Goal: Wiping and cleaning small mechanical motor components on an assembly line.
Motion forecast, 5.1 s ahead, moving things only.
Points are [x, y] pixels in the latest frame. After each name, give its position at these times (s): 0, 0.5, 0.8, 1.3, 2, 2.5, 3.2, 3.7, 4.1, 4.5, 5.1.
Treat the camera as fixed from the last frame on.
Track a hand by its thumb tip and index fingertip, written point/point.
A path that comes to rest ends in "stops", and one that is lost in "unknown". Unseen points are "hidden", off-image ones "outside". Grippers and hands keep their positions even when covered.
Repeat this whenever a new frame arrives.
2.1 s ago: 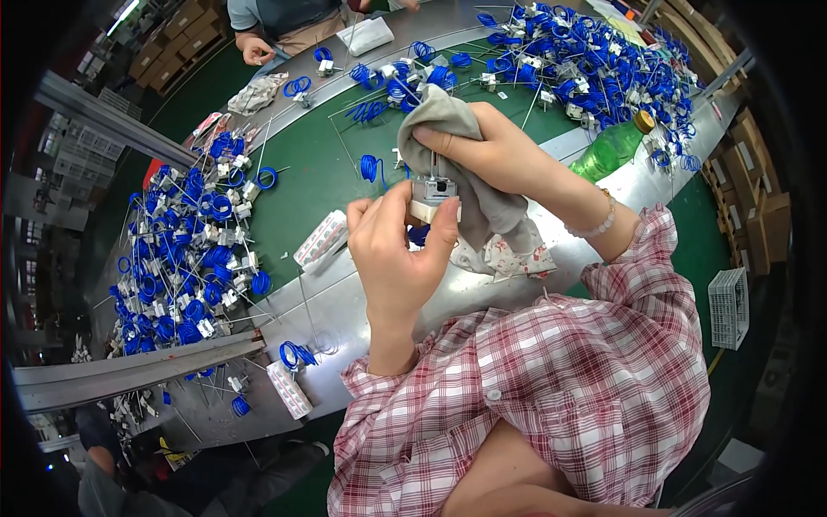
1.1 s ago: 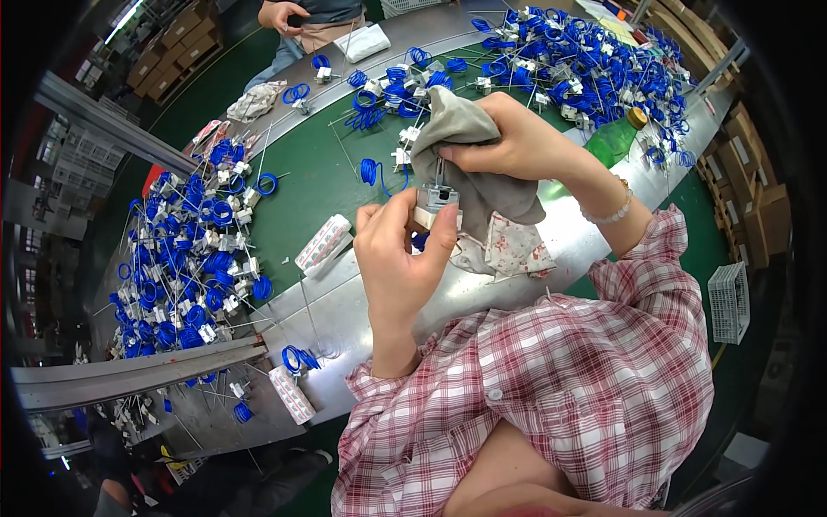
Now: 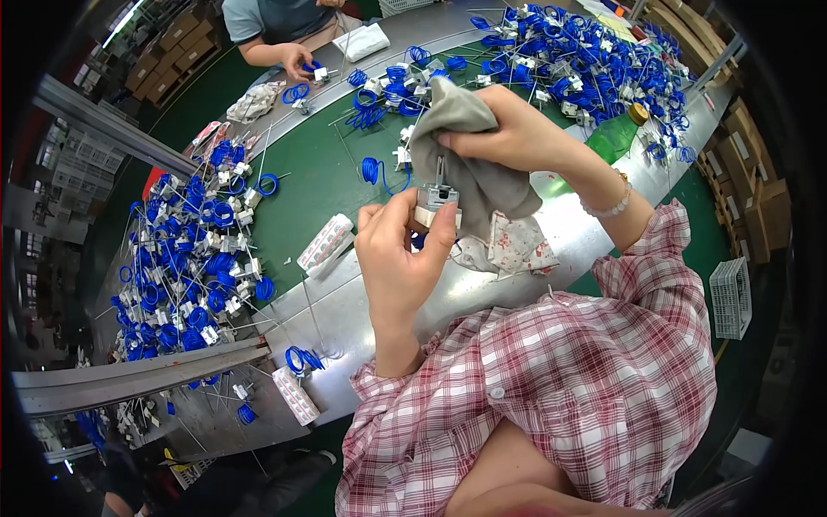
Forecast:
gray wiping cloth: [470, 155] [446, 157] [497, 125] [486, 209] [505, 192] [513, 196] [495, 142] [468, 142] [478, 164] [488, 168] [485, 167]
metal component with blue coil: [437, 204] [425, 204] [382, 206] [285, 67] [304, 91] stops
metal component with blue coil: [257, 194] [257, 194] [257, 194] [257, 194] [257, 194] [259, 193] [312, 118] [441, 112] [480, 118] [488, 123] [493, 120]
left hand: [453, 210]/[427, 208] [445, 207]/[417, 206] [374, 197]/[361, 194] [293, 78]/[280, 73] [265, 229]/[264, 226] [260, 202]/[253, 201] [313, 140]/[272, 125] [438, 150]/[398, 122] [452, 147]/[429, 86] [487, 107]/[456, 45] [475, 5]/outside
right hand: [448, 148]/[444, 138] [437, 178]/[424, 160] [507, 93]/[496, 85] [497, 174]/[482, 167] [525, 159]/[506, 153] [530, 163]/[515, 153] [525, 129]/[502, 116] [477, 141]/[457, 131] [490, 126]/[466, 120] [497, 128]/[473, 121] [497, 131]/[474, 122]

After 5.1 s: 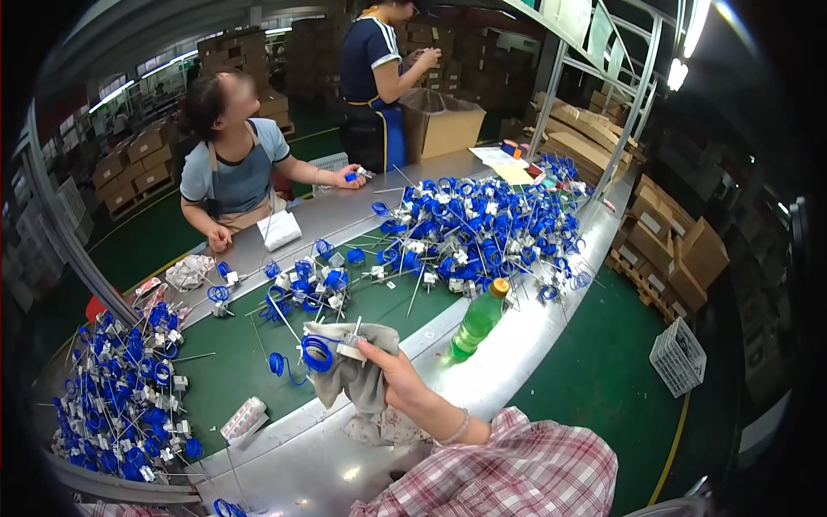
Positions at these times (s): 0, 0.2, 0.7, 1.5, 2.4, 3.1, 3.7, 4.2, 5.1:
gray wiping cloth: [355, 371] [352, 378] [353, 370] [332, 341] [285, 334] [271, 367] [265, 341] [337, 322] [386, 334]
metal component with blue coil: [341, 348] [339, 357] [338, 348] [311, 337] [270, 355] [251, 354] [254, 351] [262, 346] [272, 362]
left hand: [273, 324]/[237, 276] [233, 298]/[195, 250] [205, 383]/[174, 351] [265, 397]/[236, 372] [277, 374]/[256, 352] [254, 370]/[243, 349] [259, 367]/[252, 345] [249, 367]/[253, 342] [250, 383]/[262, 356]
right hand: [362, 341]/[346, 333] [360, 348]/[344, 340] [360, 338]/[346, 332] [333, 336]/[326, 314] [281, 364]/[277, 353] [269, 393]/[258, 370] [265, 379]/[254, 359] [366, 320]/[345, 306] [421, 339]/[396, 312]

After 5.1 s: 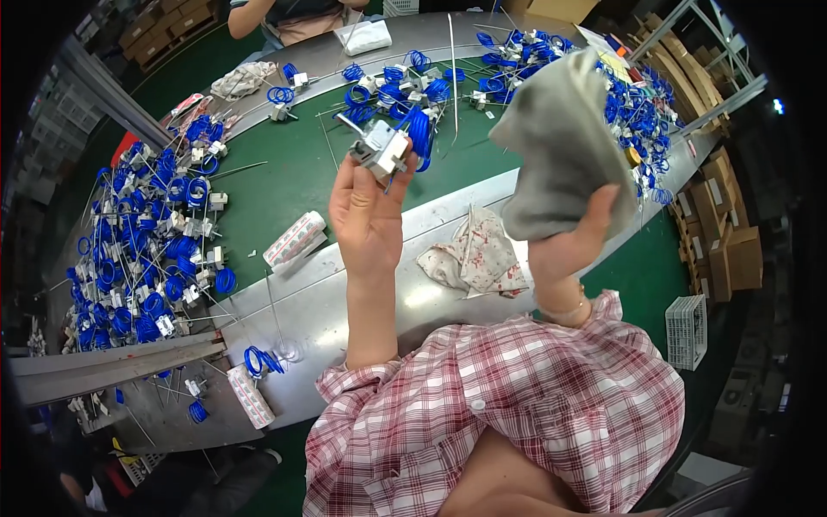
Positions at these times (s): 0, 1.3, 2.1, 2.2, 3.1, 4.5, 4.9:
gray wiping cloth: [563, 145] [446, 134] [434, 133] [437, 130] [448, 131] [405, 147] [410, 133]
metal component with blue coil: [386, 147] [410, 177] [405, 177] [407, 176] [410, 185] [399, 195] [407, 181]
left hand: [355, 170]/[375, 138] [419, 185]/[379, 149] [421, 181]/[372, 148] [421, 181]/[371, 147] [422, 194]/[368, 155] stops
right hand: [611, 165]/[579, 126] [425, 147]/[423, 122] [408, 141]/[403, 123] [409, 136]/[406, 123] [425, 152]/[415, 137] [431, 161]/[418, 141] [449, 155]/[423, 126]

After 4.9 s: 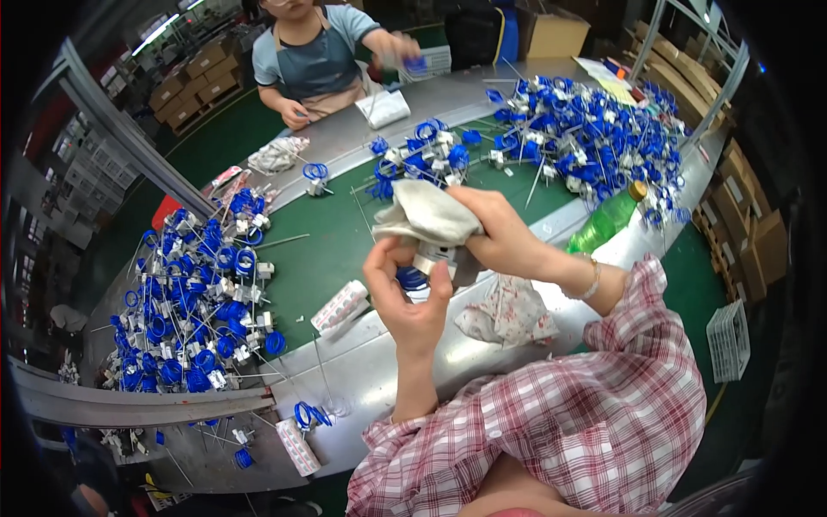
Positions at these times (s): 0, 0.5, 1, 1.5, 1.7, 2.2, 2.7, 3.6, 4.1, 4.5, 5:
gray wiping cloth: [429, 215] [437, 215] [466, 185] [464, 228] [473, 221] [472, 252] [500, 222] [437, 255] [453, 234] [435, 205] [401, 216]
metal component with blue coil: [430, 257] [431, 255] [433, 255] [446, 270] [439, 267] [306, 178] [313, 205] stops
metal component with blue coil: hidden hidden hidden hidden hidden hidden [242, 260] [306, 243] [388, 217] [373, 230] [366, 251]
left hand: [445, 263]/[390, 240] [443, 258]/[392, 232] [435, 264]/[385, 239] [465, 269]/[414, 235] [445, 268]/[411, 237] [320, 177]/[304, 171] [271, 263]/[264, 261] [310, 250]/[291, 219] [393, 225]/[366, 208] [366, 240]/[374, 215] [377, 254]/[377, 228]
right hand: [464, 230]/[439, 208] [449, 229]/[430, 198] [473, 174]/[452, 173] [463, 237]/[455, 222] [492, 200]/[484, 195] [509, 220]/[469, 221] [537, 208]/[491, 203] [458, 233]/[431, 223] [443, 234]/[430, 217] [437, 219]/[429, 200] [399, 262]/[386, 238]

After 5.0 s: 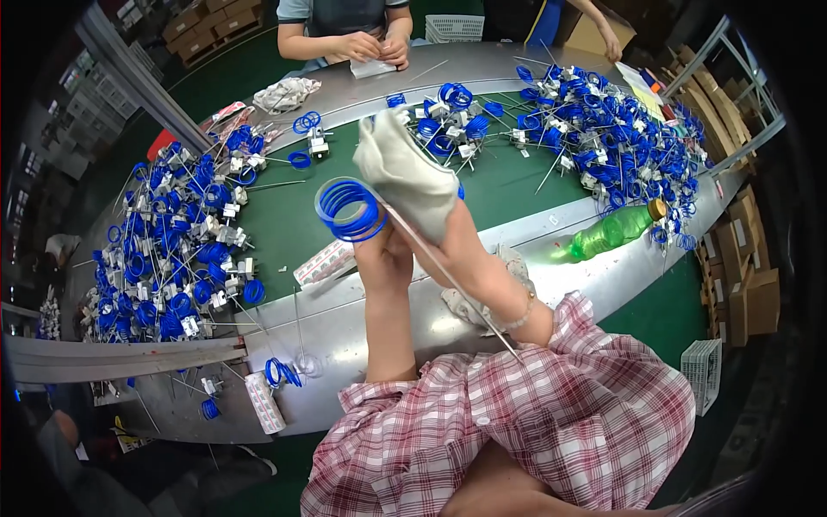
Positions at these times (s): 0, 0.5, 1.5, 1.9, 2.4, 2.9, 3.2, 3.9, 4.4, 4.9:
gray wiping cloth: [407, 174] [387, 185] [364, 170] [360, 167] [357, 163] [383, 180] [375, 175] [388, 164] [425, 162] [451, 173]
metal component with blue coil: [362, 207] [353, 201] [348, 198] [352, 195] [339, 199] [361, 203] [283, 217] [369, 209] [354, 199] [376, 195]
left hand: [373, 212]/[377, 184] [363, 198]/[369, 179] [356, 198]/[358, 184] [362, 199]/[360, 182] [349, 200]/[350, 180] [356, 201]/[348, 181] [283, 234]/[289, 186] [379, 226]/[337, 182] [362, 215]/[333, 173] [385, 206]/[350, 172]
right hand: [396, 224]/[386, 196] [392, 235]/[383, 208] [379, 199]/[372, 187] [373, 196]/[367, 180] [369, 192]/[363, 184] [392, 198]/[386, 181] [411, 171]/[397, 160] [400, 191]/[391, 171] [440, 163]/[435, 145] [431, 178]/[433, 153]

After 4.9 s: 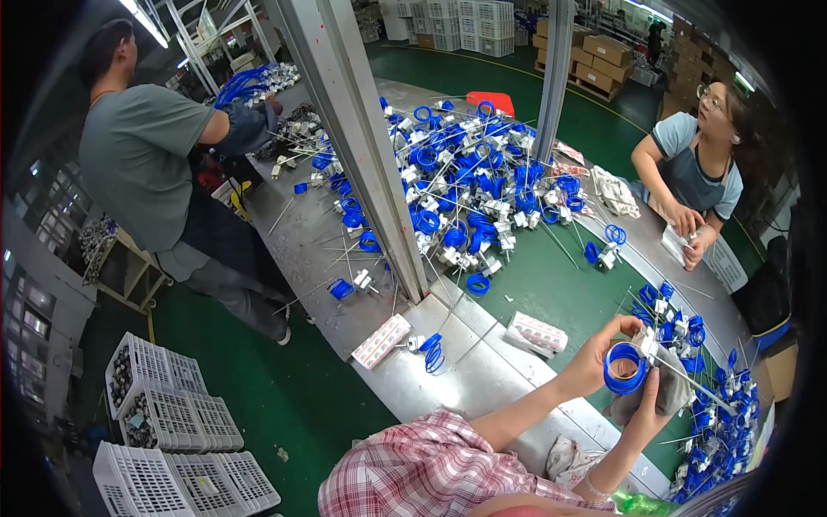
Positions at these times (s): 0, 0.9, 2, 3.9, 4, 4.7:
gray wiping cloth: [662, 385] [662, 393] [652, 396] [627, 432] [627, 432] [603, 446]
metal component with blue coil: [637, 354] [635, 359] [637, 357] [590, 383] [590, 383] [579, 259]
left hand: [636, 367]/[639, 323] [635, 368]/[641, 332] [633, 369]/[644, 335] [582, 363]/[603, 341] [581, 362]/[604, 341] [580, 259]/[560, 264]
right hand: [654, 375]/[667, 362] [651, 381]/[666, 369] [650, 390]/[666, 374] [582, 442]/[628, 420] [583, 446]/[626, 422] [620, 441]/[620, 430]

